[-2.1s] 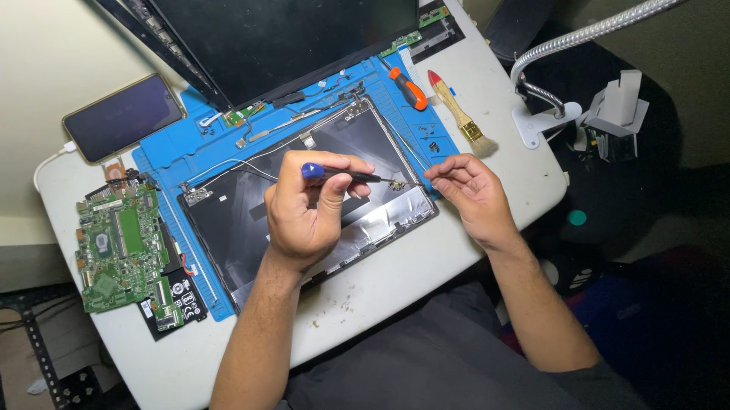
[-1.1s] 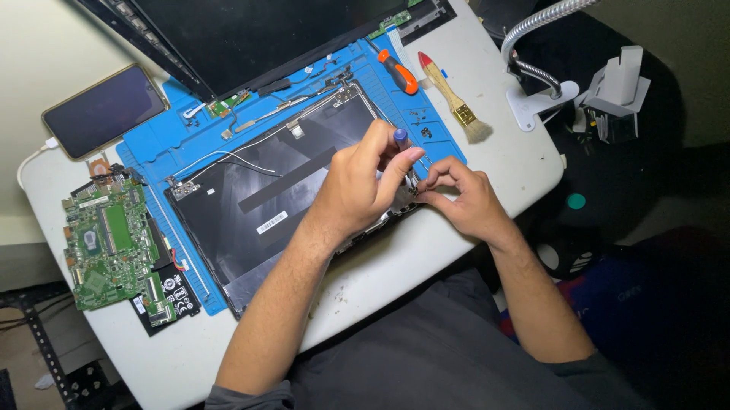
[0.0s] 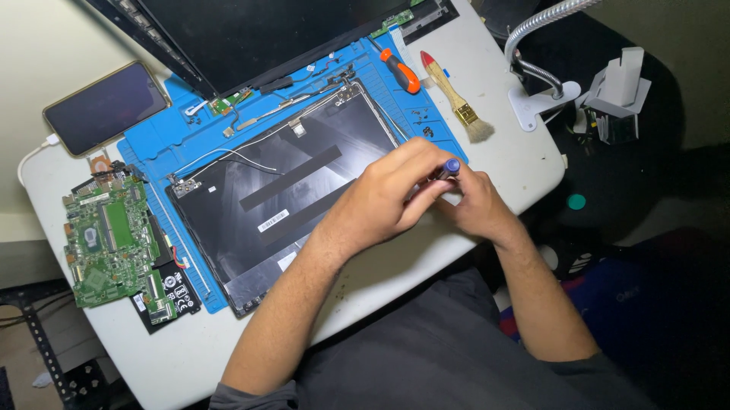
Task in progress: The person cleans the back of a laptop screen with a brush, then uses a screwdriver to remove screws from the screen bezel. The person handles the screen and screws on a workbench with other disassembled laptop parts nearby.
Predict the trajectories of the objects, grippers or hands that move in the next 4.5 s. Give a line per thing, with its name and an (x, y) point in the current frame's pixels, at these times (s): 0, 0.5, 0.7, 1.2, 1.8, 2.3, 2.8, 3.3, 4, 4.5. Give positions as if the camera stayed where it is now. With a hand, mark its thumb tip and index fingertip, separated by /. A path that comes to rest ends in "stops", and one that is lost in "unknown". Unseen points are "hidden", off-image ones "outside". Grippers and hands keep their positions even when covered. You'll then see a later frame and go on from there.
blue-capped precision screwdriver: (438, 174) (442, 173) (450, 176) (441, 187) (448, 191) (443, 183) (436, 184) (432, 194) (251, 188) (251, 189)
left hand: (451, 180)/(459, 170) (449, 182)/(460, 170) (453, 184)/(461, 170) (446, 195)/(448, 186) (442, 196)/(443, 198) (445, 192)/(444, 186) (439, 190)/(449, 179) (441, 196)/(446, 195) (246, 179)/(251, 177) (249, 179)/(256, 177)
right hand: (428, 196)/(432, 179) (473, 166)/(470, 134) (458, 184)/(454, 128) (422, 206)/(438, 151) (440, 202)/(435, 178) (463, 198)/(449, 139) (420, 203)/(429, 201) (428, 199)/(431, 208) (443, 134)/(439, 132) (435, 139)/(435, 136)

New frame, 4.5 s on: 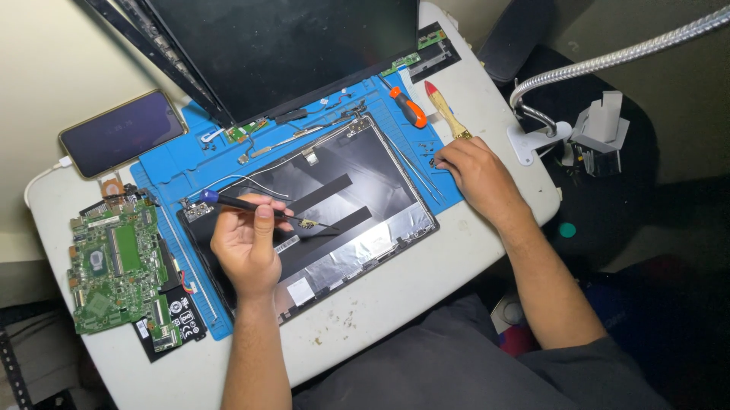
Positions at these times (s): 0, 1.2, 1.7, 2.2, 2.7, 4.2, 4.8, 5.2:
blue-capped precision screwdriver: (265, 211) (251, 214) (250, 213) (252, 214) (244, 217) (264, 218) (264, 219) (274, 215)
left hand: (263, 202)/(269, 199) (242, 206)/(249, 202) (240, 205)/(248, 202) (240, 207)/(248, 202) (226, 212)/(234, 206) (245, 215)/(254, 211) (248, 214)/(256, 211) (264, 210)/(269, 209)
right hand: (437, 167)/(438, 164) (367, 186)/(367, 183) (438, 158)/(440, 155) (437, 157)/(435, 156) (353, 208)/(352, 202) (346, 211)/(348, 201) (346, 209)/(345, 201) (353, 209)/(351, 203)

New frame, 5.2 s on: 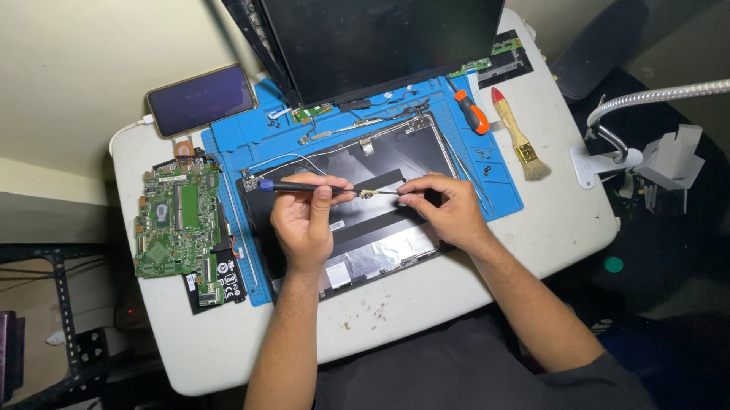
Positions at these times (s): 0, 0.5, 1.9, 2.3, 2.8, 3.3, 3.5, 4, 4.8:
blue-capped precision screwdriver: (328, 189) (349, 115) (336, 107) (333, 106) (337, 105) (343, 103) (344, 97) (404, 60) (413, 63)
left hand: (320, 182)/(324, 183) (352, 111)/(351, 107) (334, 98)/(331, 98) (330, 97)/(330, 96) (336, 98)/(341, 97) (343, 97)/(351, 93) (350, 91)/(352, 84) (414, 59)/(410, 59) (421, 65)/(417, 67)
right hand: (400, 197)/(399, 191) (421, 141)/(424, 117) (410, 117)/(407, 111) (411, 115)/(406, 113) (415, 115)/(407, 116) (417, 120)/(404, 116) (435, 106)/(421, 98) (432, 119)/(421, 86) (434, 120)/(425, 89)

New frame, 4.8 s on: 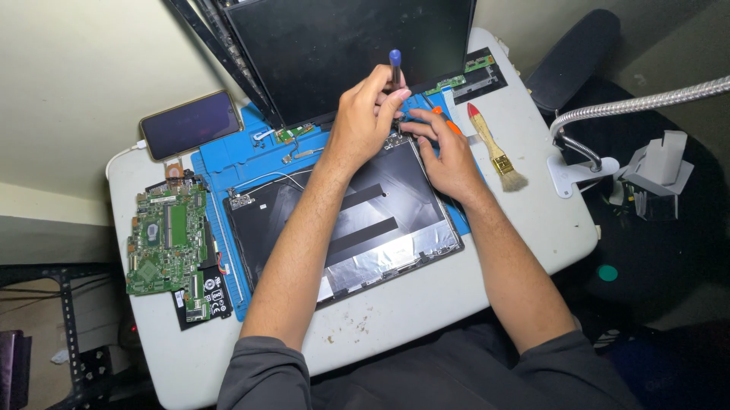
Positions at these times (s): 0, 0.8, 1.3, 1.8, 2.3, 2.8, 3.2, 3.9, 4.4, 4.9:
blue-capped precision screwdriver: (396, 89) (398, 93) (405, 92) (402, 92) (403, 92) (404, 91) (374, 95) (294, 175) (289, 182) (291, 194)
small black screw: (386, 195) (386, 195) (386, 195) (386, 195) (386, 195) (386, 195) (386, 195) (377, 189) (372, 180) (378, 179)
left hand: (404, 91)/(400, 92) (406, 101)/(397, 89) (412, 100)/(413, 91) (415, 102)/(408, 85) (408, 103)/(410, 96) (412, 98)/(412, 103) (388, 93)/(389, 95) (294, 167)/(298, 166) (279, 173)/(283, 173) (279, 186)/(284, 188)
right hand: (422, 139)/(411, 111) (388, 84)/(397, 71) (395, 81)/(404, 61) (399, 82)/(404, 60) (386, 87)/(401, 70) (403, 82)/(395, 66) (425, 90)/(439, 63) (380, 194)/(378, 189) (375, 180)/(377, 176) (380, 182)/(382, 170)

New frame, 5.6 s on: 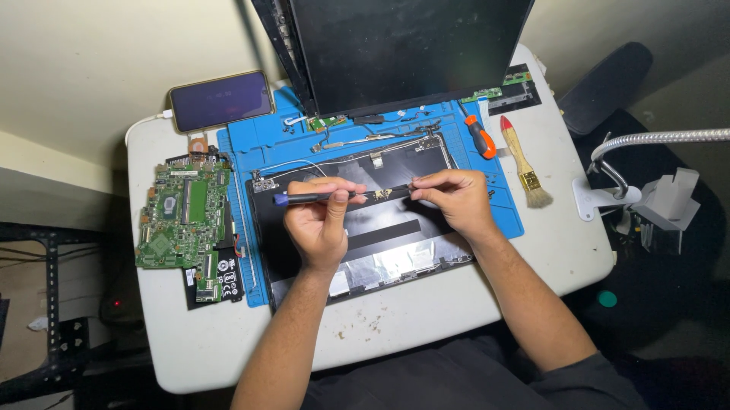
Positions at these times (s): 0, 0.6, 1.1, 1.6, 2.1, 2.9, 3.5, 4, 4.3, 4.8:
blue-capped precision screwdriver: (342, 196) (344, 178) (431, 94) (436, 93) (438, 93) (453, 99) stops
left hand: (341, 187)/(336, 189) (342, 168)/(337, 171) (444, 93)/(440, 99) (449, 93)/(441, 98) (452, 94)/(444, 99) (446, 110)/(450, 95) (452, 113)/(457, 91) (443, 112)/(452, 95) (454, 107)/(458, 105) (455, 111)/(457, 115)
right hand: (410, 195)/(417, 181) (425, 180)/(431, 155) (444, 147)/(429, 129) (444, 148)/(427, 131) (443, 150)/(429, 132) (460, 86)/(456, 61) (450, 93)/(457, 72) (442, 93)/(449, 76) (451, 98)/(452, 56) (453, 96)/(450, 77)

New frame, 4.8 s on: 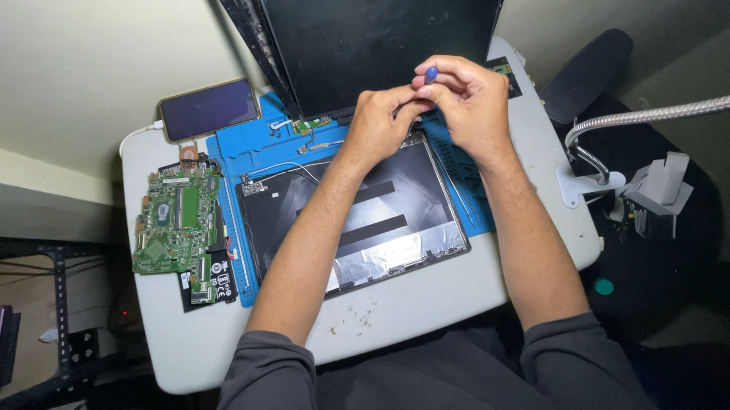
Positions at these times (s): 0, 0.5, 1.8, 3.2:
blue-capped precision screwdriver: (424, 95) (340, 117) (310, 181) (322, 179)
left hand: (429, 101)/(432, 106) (350, 114)/(354, 104) (293, 179)/(303, 177) (311, 174)/(316, 174)
right hand: (424, 86)/(418, 68) (405, 159)/(406, 146) (401, 159)/(395, 161) (406, 158)/(401, 163)

